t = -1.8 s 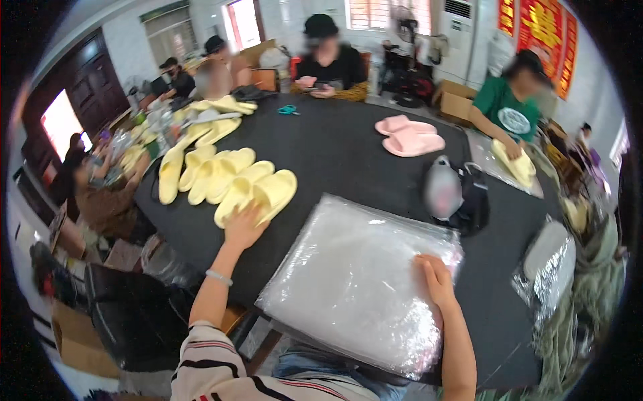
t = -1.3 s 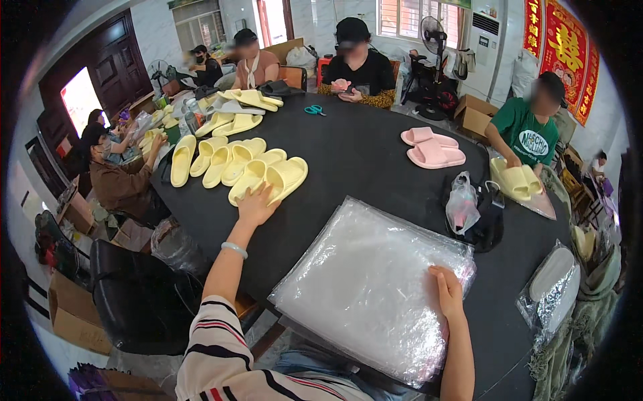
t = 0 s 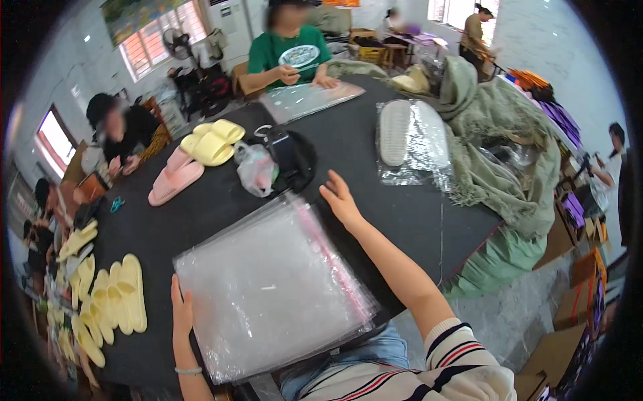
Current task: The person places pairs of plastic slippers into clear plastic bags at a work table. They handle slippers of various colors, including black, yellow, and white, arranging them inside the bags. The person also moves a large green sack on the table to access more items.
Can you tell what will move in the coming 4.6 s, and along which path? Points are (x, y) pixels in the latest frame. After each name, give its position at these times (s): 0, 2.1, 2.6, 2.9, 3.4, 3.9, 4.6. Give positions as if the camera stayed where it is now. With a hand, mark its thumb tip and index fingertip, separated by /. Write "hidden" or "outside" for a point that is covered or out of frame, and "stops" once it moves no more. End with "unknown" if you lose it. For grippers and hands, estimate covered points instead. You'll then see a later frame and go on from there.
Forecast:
pair of gray slippers: (413, 135) (234, 284) (242, 281) (256, 261) (288, 279) (275, 283) (262, 296)
clear plastic bag: (414, 143) (236, 282) (243, 278) (260, 253) (302, 275) (289, 275) (279, 274)
stack of clear plastic bags: (271, 289) (316, 287) stops
right hand: (324, 187)/(334, 171) (301, 274)/(287, 271) (297, 255)/(284, 237) (323, 224)/(308, 206) (333, 252)/(312, 238) (316, 277)/(299, 255) (261, 297)/(245, 283)

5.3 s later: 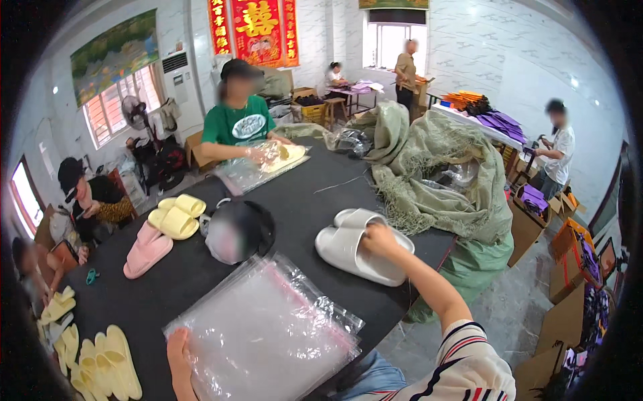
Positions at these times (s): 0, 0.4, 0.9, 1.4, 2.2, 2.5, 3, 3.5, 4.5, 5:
pair of gray slippers: (362, 247) (361, 248) (361, 248) (361, 248) (361, 248) (361, 248) (365, 244) (327, 254) (225, 339) (190, 380)
clear plastic bag: (263, 336) (269, 339) (262, 344) (260, 349) (261, 345) (261, 345) (261, 345) hidden hidden hidden
stack of clear plastic bags: (261, 341) (246, 347) (240, 349) (250, 353) (258, 347) stops
left hand: (187, 340)/(188, 331) (182, 338)/(180, 326) (170, 337)/(167, 327) (192, 372)/(187, 357) (230, 370)/(206, 348) (232, 365)/(203, 346) (231, 366)/(203, 346) (234, 361)/(206, 345) (228, 358)/(225, 340) (187, 382)/(185, 380)
right hand: (365, 241)/(366, 235) (301, 294)/(285, 275) (281, 366)/(255, 346) (279, 364)/(255, 342) (286, 367)/(256, 338) (283, 351)/(262, 320) (381, 245)/(386, 231) (331, 254)/(323, 242) (254, 302)/(250, 298) (256, 304)/(253, 307)

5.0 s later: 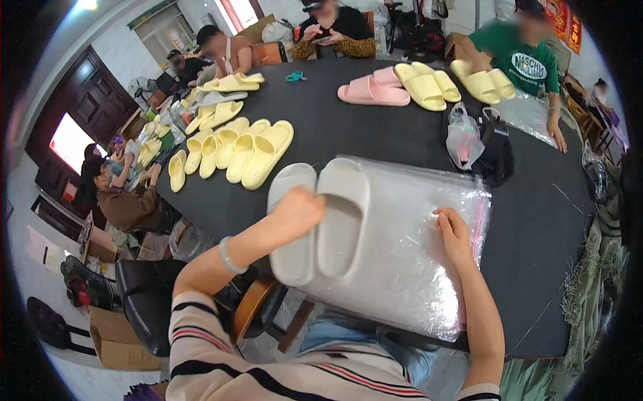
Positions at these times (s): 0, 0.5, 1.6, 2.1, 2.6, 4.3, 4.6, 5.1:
pair of gray slippers: (320, 219) (219, 152) (207, 156) stops
stack of clear plastic bags: (392, 246) (392, 246) (392, 246) (396, 242) (395, 243) (405, 228) stops
pair of yellow slippers: (259, 153) (259, 153) (256, 139) stops
left hand: (313, 217)/(314, 214) (213, 154)/(217, 147) (244, 169)/(236, 163) (333, 191)/(323, 173) (334, 191)/(325, 169) (362, 212)/(362, 192) (359, 215)/(358, 194) (570, 233)/(565, 246)
right hand: (442, 218)/(436, 216) (441, 219)/(437, 217) (438, 227)/(435, 221) (460, 229)/(467, 207) (481, 236)/(488, 220) unknown

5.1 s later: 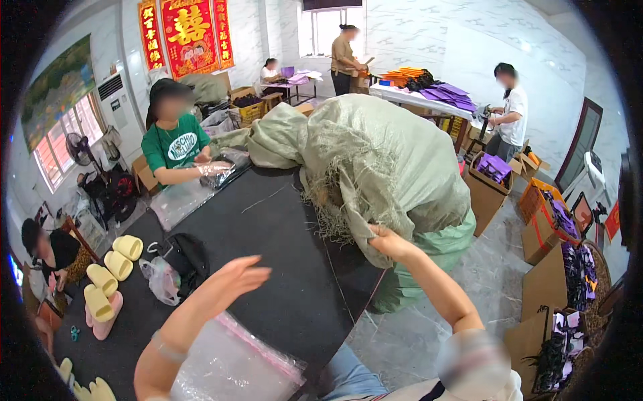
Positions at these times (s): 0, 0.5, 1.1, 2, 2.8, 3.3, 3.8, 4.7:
large green woven sack: (382, 175) (390, 156) (361, 161) (325, 178) (325, 168) (287, 206) (276, 209) (296, 169)
left hand: (236, 263)/(258, 260) (359, 144)/(365, 153) (209, 225)/(225, 214) (239, 297)/(245, 290) (205, 254)/(230, 242) (215, 238)/(245, 231) (229, 239)/(244, 234) (194, 227)/(218, 217)
right hand: (365, 243)/(352, 234) (360, 271)/(350, 262) (451, 226)/(451, 222) (494, 171)/(494, 170) (516, 72)/(514, 74) (443, 111)/(440, 111) (391, 105)/(389, 107) (442, 61)/(439, 61)

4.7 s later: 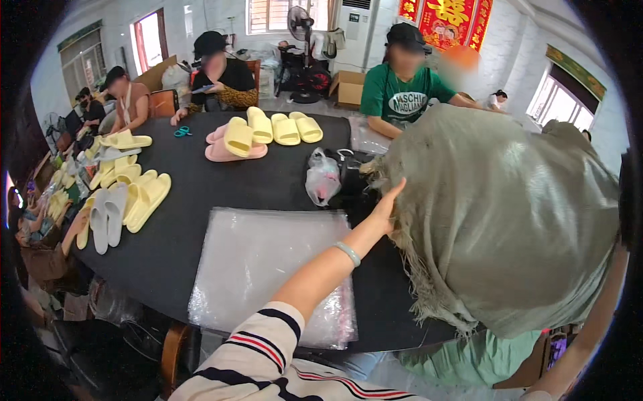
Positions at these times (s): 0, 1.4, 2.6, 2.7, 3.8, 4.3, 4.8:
large green woven sack: (497, 216) (507, 255) (524, 262) (525, 264) (529, 268) (528, 267) (545, 231)
left hand: (404, 177)/(419, 186) (538, 195)/(524, 187) (484, 280)/(476, 266) (481, 284)/(474, 270) (497, 301)/(504, 295) (493, 294)/(502, 285) (514, 233)/(503, 218)
right hand: (615, 240)/(614, 237) (515, 208)/(516, 200) (526, 219)/(531, 214) (526, 219)/(531, 215) (535, 350)/(522, 360) (548, 338)/(539, 333) (620, 227)/(613, 218)

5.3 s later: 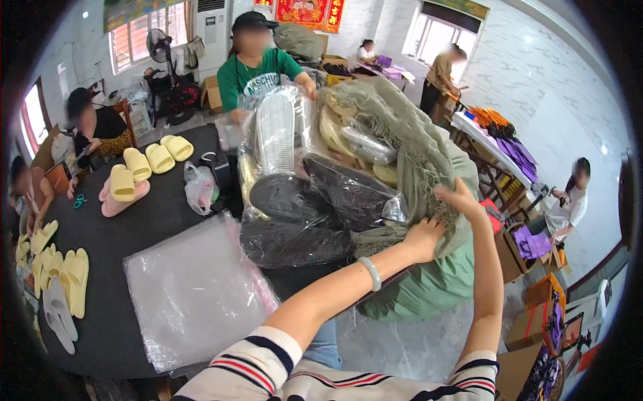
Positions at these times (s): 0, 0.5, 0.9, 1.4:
large green woven sack: (422, 165) (434, 172) (456, 175) (482, 190)
bagged pair of black slippers: (293, 226) (318, 228) (337, 253) (337, 253)
left hand: (432, 248)/(441, 222) (379, 264)/(391, 234) (226, 268)/(225, 239) (177, 276)/(171, 256)
right hand: (449, 186)/(447, 174) (462, 194)/(471, 183) (481, 213)/(492, 208) (446, 271)/(455, 263)

